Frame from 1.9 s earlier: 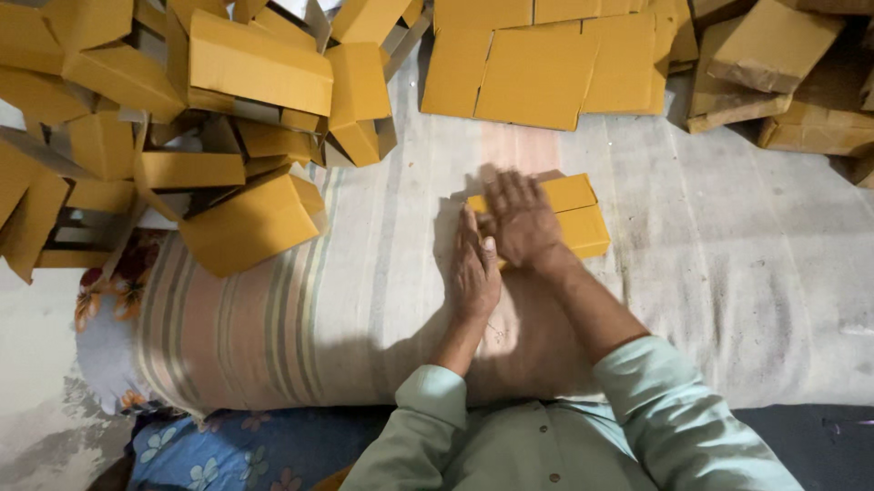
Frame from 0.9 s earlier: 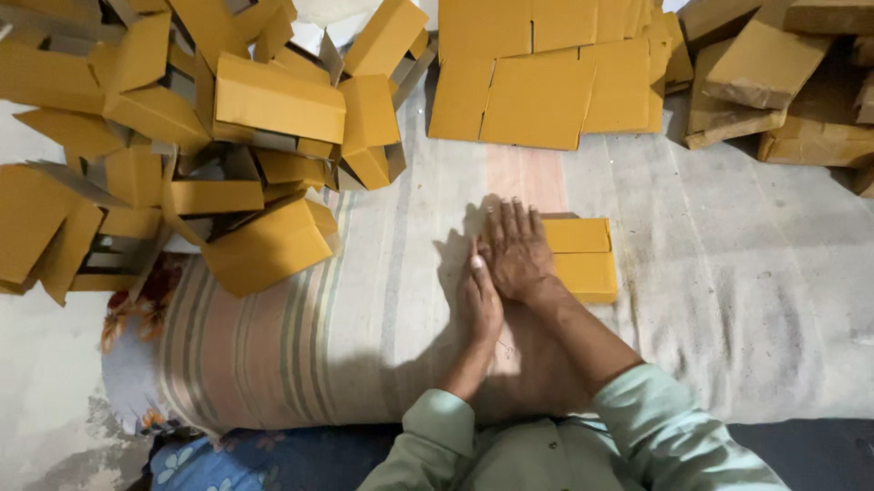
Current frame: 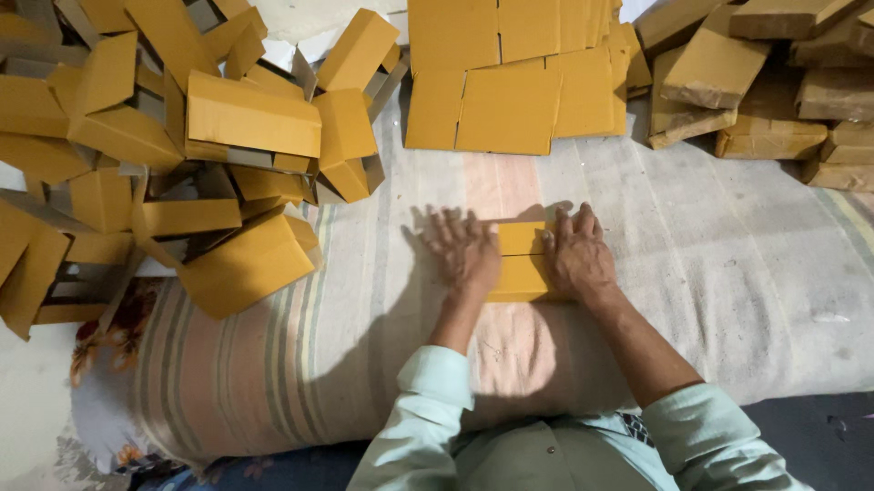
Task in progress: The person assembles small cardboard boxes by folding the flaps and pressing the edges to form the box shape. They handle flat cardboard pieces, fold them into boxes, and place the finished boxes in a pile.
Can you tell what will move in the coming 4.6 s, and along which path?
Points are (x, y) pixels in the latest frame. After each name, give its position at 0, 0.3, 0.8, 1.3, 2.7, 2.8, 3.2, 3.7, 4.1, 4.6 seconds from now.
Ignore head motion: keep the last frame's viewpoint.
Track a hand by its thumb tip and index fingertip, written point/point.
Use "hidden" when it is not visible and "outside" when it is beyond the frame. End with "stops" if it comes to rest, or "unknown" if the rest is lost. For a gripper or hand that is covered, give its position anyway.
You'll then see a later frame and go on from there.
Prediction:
left hand: (492, 226)/(469, 209) (534, 231)/(516, 210) (508, 230)/(498, 220) (504, 221)/(494, 217) (529, 264)/(510, 232) (527, 255)/(511, 223) (520, 233)/(506, 213) (504, 212)/(497, 217) stops
right hand: (549, 234)/(567, 210) (547, 234)/(566, 207) (539, 234)/(546, 204) (511, 221)/(526, 222) (541, 263)/(551, 225) (535, 253)/(546, 217) (531, 236)/(547, 209) (506, 234)/(517, 225) (536, 222)/(547, 211) (544, 217)/(557, 222)

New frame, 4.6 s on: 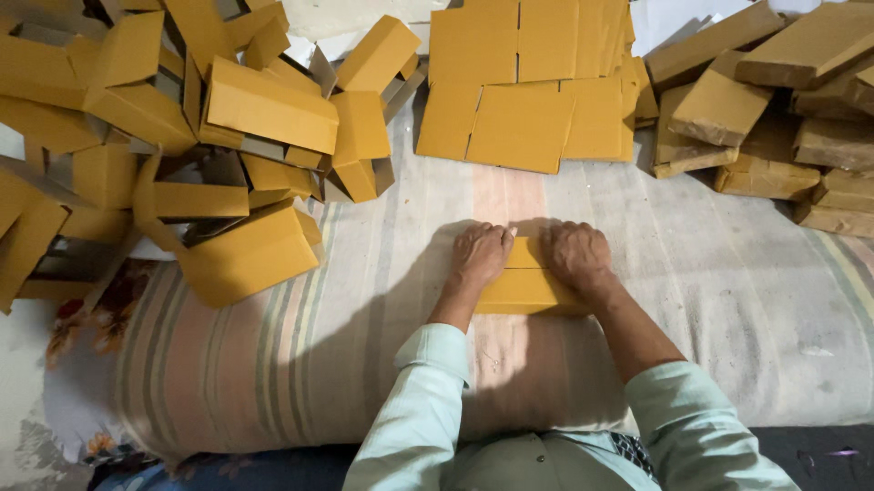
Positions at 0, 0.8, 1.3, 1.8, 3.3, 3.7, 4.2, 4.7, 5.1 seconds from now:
left hand: (511, 231)/(501, 236) (515, 318)/(515, 251) (522, 268)/(493, 237) (494, 241)/(479, 221) (492, 246)/(469, 222) (495, 251)/(472, 227) (511, 242)/(507, 233) (503, 264)/(491, 234) (506, 283)/(494, 255)
right hand: (545, 234)/(557, 241) (524, 316)/(530, 250) (533, 273)/(560, 235) (556, 246)/(578, 216) (568, 245)/(586, 218) (550, 250)/(569, 219) (515, 256)/(527, 240) (551, 265)/(573, 230) (519, 284)/(528, 248)

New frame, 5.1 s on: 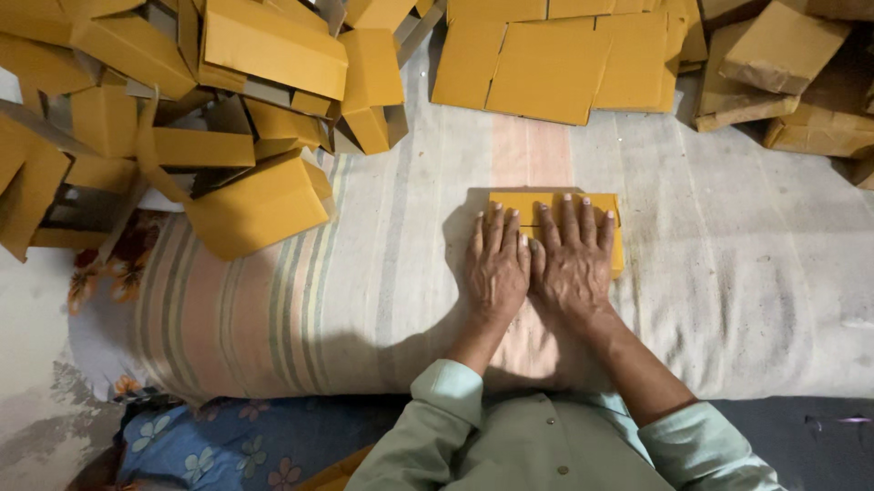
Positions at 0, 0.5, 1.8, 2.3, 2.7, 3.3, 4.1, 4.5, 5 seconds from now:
small yellow cardboard box: (553, 233) (551, 231) (549, 233) (560, 232) (520, 231) hidden hidden hidden hidden
yellow cardboard box blank: (520, 71) (520, 71) (520, 71) (520, 71) (520, 71) (520, 71) (530, 110) (562, 206) (557, 189)
left hand: (523, 243)/(511, 213) (540, 224)/(506, 196) (545, 211)/(506, 193) (525, 206)/(507, 193) (540, 203)/(505, 165) (510, 202)/(485, 174) (493, 213)/(458, 185) (470, 183)/(434, 169) (466, 172)/(452, 159)
right hand: (537, 245)/(548, 206) (557, 229)/(601, 197) (562, 210)/(594, 182) (591, 218)/(629, 191) (552, 223)/(581, 187) (488, 320)/(474, 317) (572, 162)/(570, 175) (661, 240)/(659, 241) (651, 215)/(651, 203)

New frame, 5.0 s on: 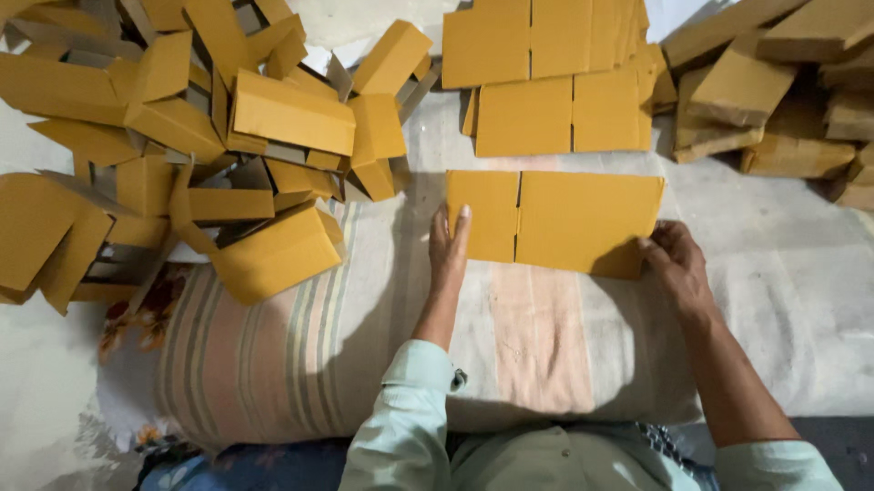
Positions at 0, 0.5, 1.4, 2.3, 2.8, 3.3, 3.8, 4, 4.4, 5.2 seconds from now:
yellow cardboard box blank: (553, 222) (578, 242) (552, 239) (553, 241) (561, 246) (550, 250) stops
left hand: (467, 212)/(454, 202) (505, 227)/(504, 215) (524, 282)/(489, 206) (510, 242)/(478, 186) (512, 254)/(501, 224) (521, 244)/(497, 222) (541, 222)/(520, 198) (545, 224)/(520, 201) (537, 215)/(521, 209) (494, 216)/(487, 218)
right hand: (645, 242)/(645, 231) (645, 238)/(627, 210) (610, 249)/(621, 214) (604, 243)/(644, 182) (531, 231)/(532, 203) (555, 220)/(570, 185) (561, 228)/(587, 202) (557, 227)/(586, 200) (545, 219)/(567, 209) (511, 217)/(529, 216)

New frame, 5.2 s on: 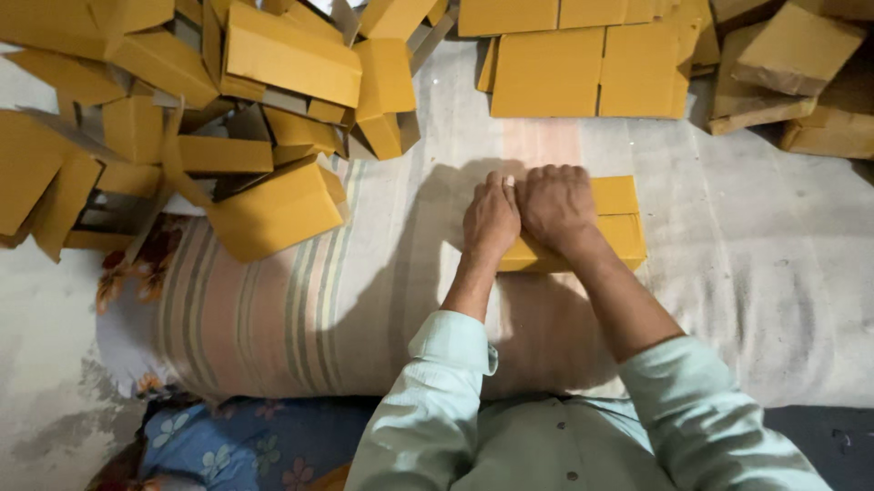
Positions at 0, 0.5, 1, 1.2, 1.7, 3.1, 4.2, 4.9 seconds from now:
left hand: (506, 182)/(498, 183) (507, 183)/(502, 187) (506, 183)/(500, 188) (514, 182)/(503, 186) (553, 180)/(545, 169) (539, 256)/(549, 192) (554, 269)/(552, 194) (574, 271)/(549, 199)
right hand: (524, 185)/(543, 184) (593, 178)/(601, 181) (536, 183)/(552, 188) (587, 180)/(606, 181) (591, 198)/(606, 167) (565, 201)/(586, 160) (555, 257)/(563, 207) (589, 256)/(607, 212)

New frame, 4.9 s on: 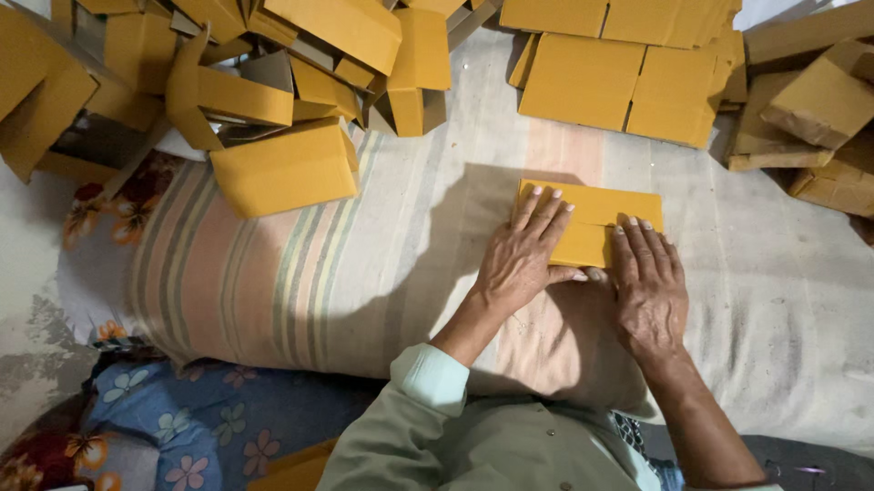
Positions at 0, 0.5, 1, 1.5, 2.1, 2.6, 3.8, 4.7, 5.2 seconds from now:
left hand: (576, 280)/(564, 206) (594, 204)/(575, 166) (556, 201)/(547, 183) (568, 183)/(551, 177) (568, 182)/(553, 179) (571, 189)/(543, 176) (557, 213)/(538, 179) (571, 218)/(569, 185) (598, 248)/(579, 192)
right hand: (596, 267)/(622, 228) (608, 255)/(622, 226) (573, 190)/(573, 185) (603, 186)/(618, 193) (572, 265)/(589, 217) (587, 214)/(599, 179) (597, 184)/(608, 197) (579, 221)/(599, 180) (587, 264)/(615, 203)

